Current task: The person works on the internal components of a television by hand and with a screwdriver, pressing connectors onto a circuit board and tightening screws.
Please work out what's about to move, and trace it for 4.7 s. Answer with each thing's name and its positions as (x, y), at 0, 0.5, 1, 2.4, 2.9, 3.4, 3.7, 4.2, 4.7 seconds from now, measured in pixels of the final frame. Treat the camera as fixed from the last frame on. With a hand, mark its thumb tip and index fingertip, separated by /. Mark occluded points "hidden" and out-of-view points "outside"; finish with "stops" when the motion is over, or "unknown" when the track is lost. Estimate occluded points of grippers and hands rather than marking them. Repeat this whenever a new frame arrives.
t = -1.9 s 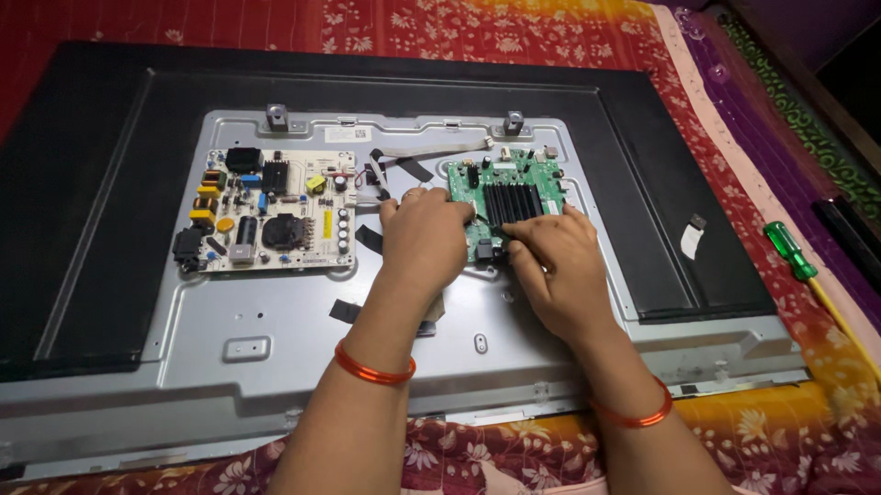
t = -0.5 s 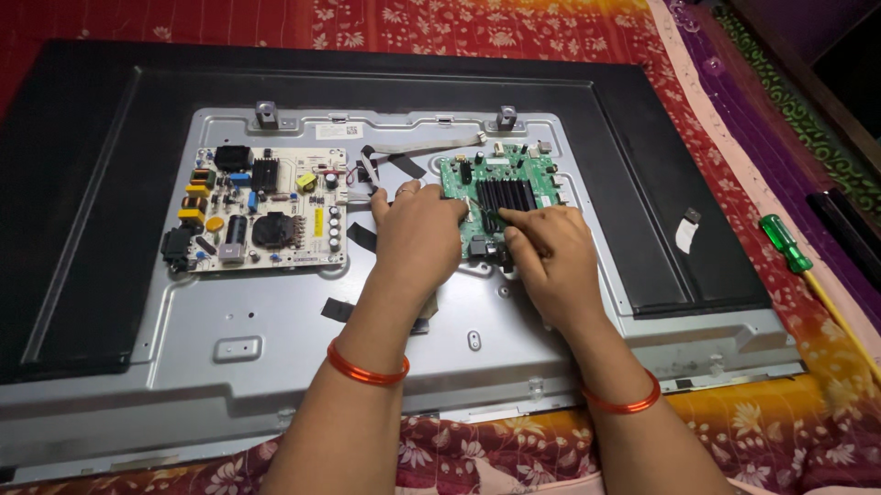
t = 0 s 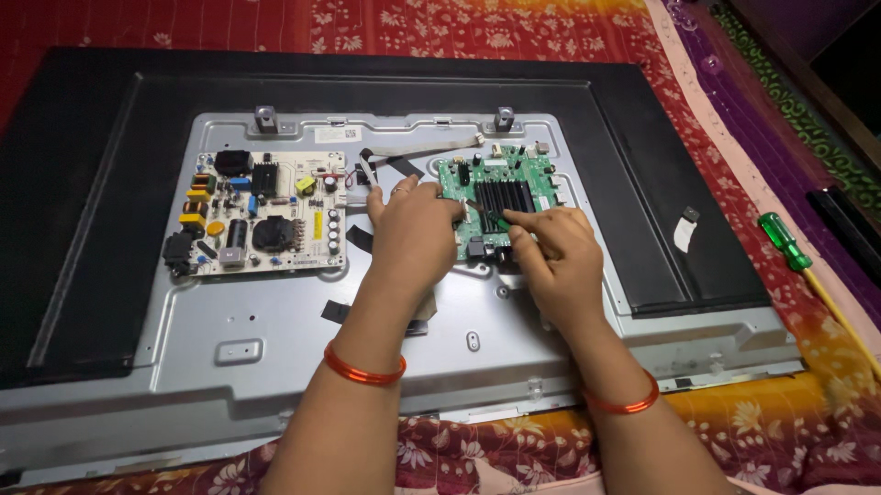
small green-handled metal tool: (507, 224) (491, 228) (499, 227) (479, 217) stops
left hand: (440, 232)/(461, 218) (441, 234)/(462, 220) (434, 228)/(449, 208) (436, 229)/(447, 199) stops
right hand: (517, 231)/(510, 217) (500, 241)/(495, 226) (504, 235)/(503, 216) (483, 229)/(482, 210) stops

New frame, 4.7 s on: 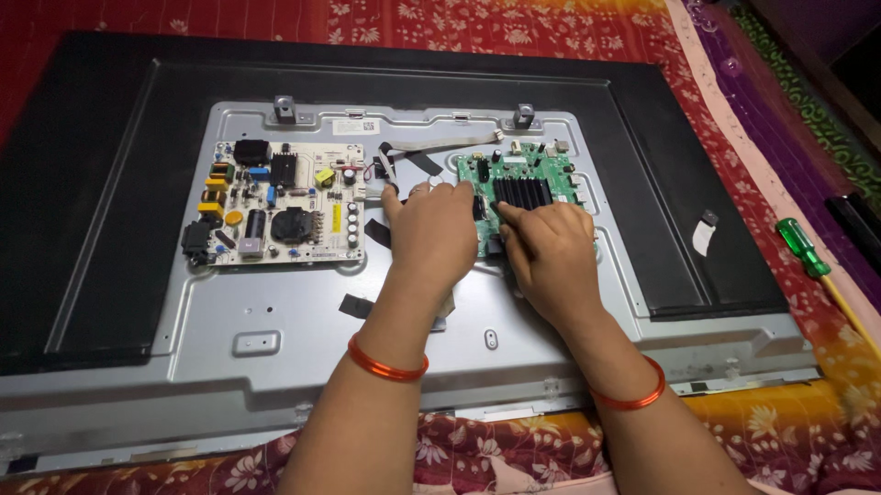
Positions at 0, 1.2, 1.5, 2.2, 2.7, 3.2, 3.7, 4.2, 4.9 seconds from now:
small green-handled metal tool: (500, 214) (504, 215) (507, 214) (507, 214) (507, 215) (508, 215) (508, 214) (557, 214) (605, 211)
left hand: (453, 227)/(464, 198) (450, 227)/(462, 191) (452, 224)/(461, 186) (451, 225)/(462, 186) (450, 226)/(460, 186) (544, 251)/(565, 198) (578, 394)/(588, 366) (626, 416)/(616, 406) (476, 244)/(475, 230)
right hand: (504, 228)/(502, 210) (505, 226)/(504, 208) (510, 223)/(509, 206) (511, 224)/(510, 206) (508, 225)/(507, 207) (509, 229)/(513, 212) (507, 226)/(508, 207) (539, 213)/(537, 204) (588, 203)/(573, 193)

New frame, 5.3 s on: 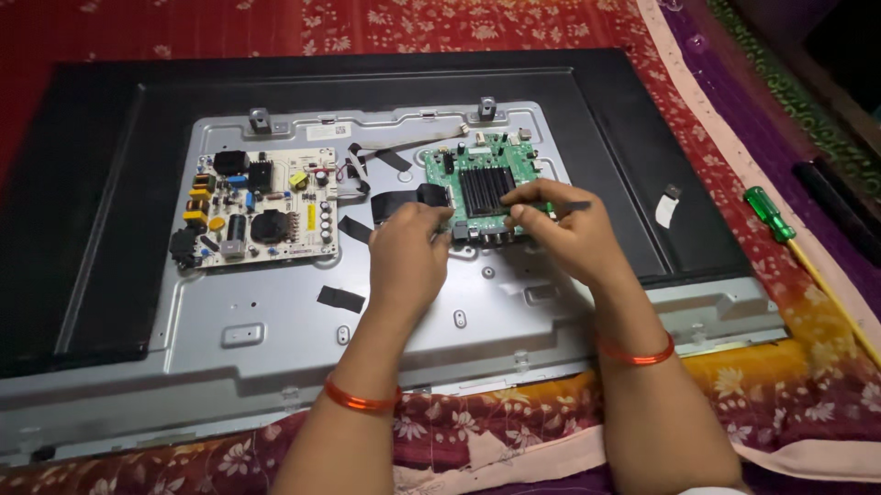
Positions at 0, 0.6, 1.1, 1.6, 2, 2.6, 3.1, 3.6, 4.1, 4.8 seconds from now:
small green-handled metal tool: (542, 209) (519, 229) (589, 183) (606, 191) (594, 174) (579, 188) stops
left hand: (448, 235)/(448, 214) (458, 253)/(457, 220) (468, 250)/(464, 216) (523, 276)/(522, 230) (527, 284)/(525, 235) (552, 312)/(529, 256) stops
right hand: (520, 209)/(508, 201) (504, 234)/(491, 222) (567, 184)/(553, 179) (588, 192)/(582, 188) (584, 177)/(583, 169) (584, 180)/(573, 180) (579, 185)/(571, 183) stops

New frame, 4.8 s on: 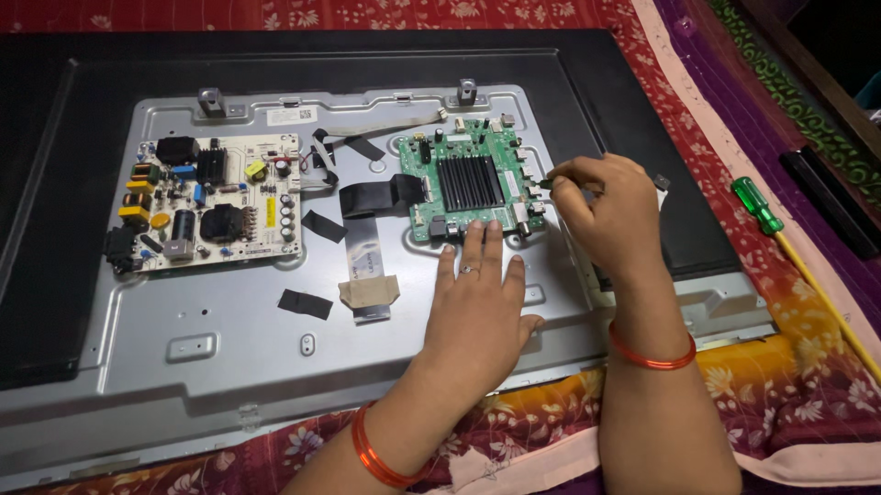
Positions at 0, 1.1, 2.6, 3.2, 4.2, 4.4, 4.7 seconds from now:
left hand: (536, 322)/(514, 256) (538, 322)/(513, 258) (539, 322)/(516, 257) (523, 285)/(508, 256) (523, 287)/(497, 218) stops
right hand: (561, 181)/(556, 177) (554, 188)/(549, 182) (536, 183)/(533, 167) stops

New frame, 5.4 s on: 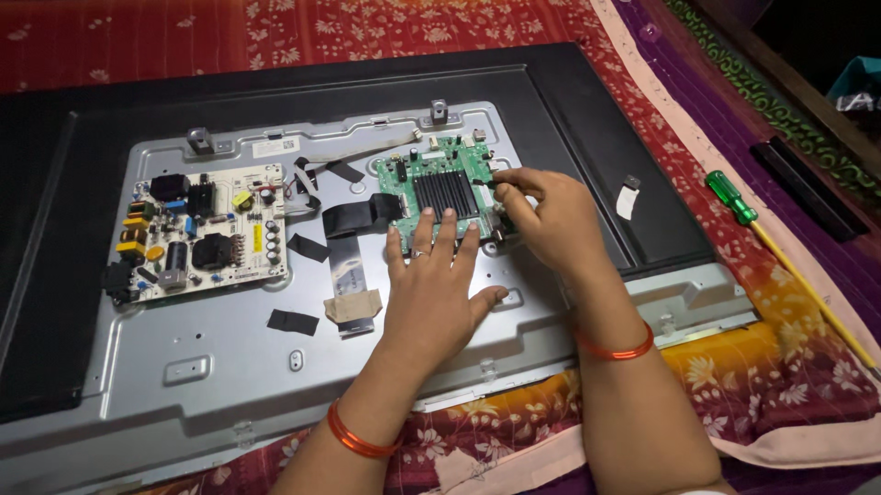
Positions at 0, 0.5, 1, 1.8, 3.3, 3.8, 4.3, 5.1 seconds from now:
small green-handled metal tool: (507, 188) (509, 190) (526, 178) (527, 181) (507, 180) (507, 177) (513, 175) (518, 174)
right hand: (501, 188)/(499, 175) (502, 191)/(499, 177) (522, 177)/(516, 165) (521, 179)/(517, 166) (504, 178)/(501, 162) (505, 179)/(502, 160) (509, 179)/(506, 163) (510, 175)/(509, 160)

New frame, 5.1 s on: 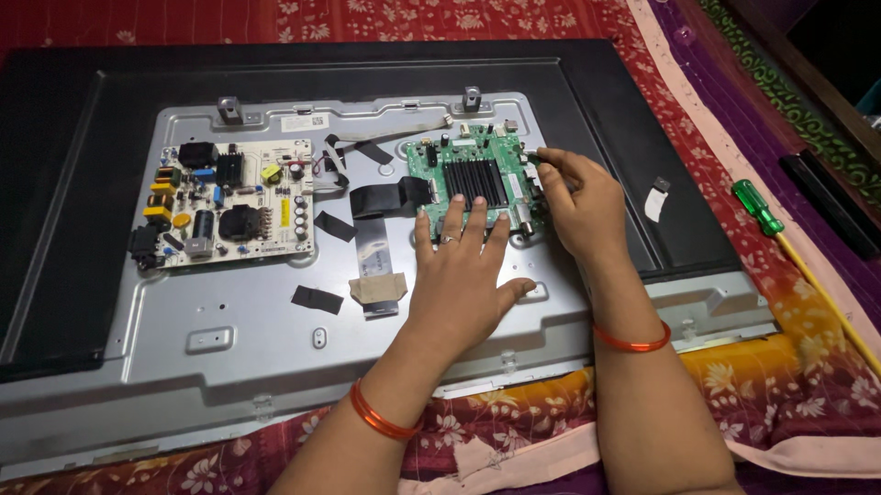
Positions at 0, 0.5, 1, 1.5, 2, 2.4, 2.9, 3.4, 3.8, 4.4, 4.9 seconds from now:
small green-handled metal tool: (551, 165) (551, 165) (549, 160) (544, 168) (534, 171) (530, 171) stops
right hand: (544, 166)/(542, 151) (547, 165)/(545, 149) (548, 163)/(547, 146) (540, 171)/(535, 156) (539, 172)/(534, 158) (528, 175)/(524, 157) (535, 175)/(528, 163) (534, 176)/(529, 167) (526, 175)/(524, 162) (534, 176)/(530, 168) (525, 175)/(523, 163)

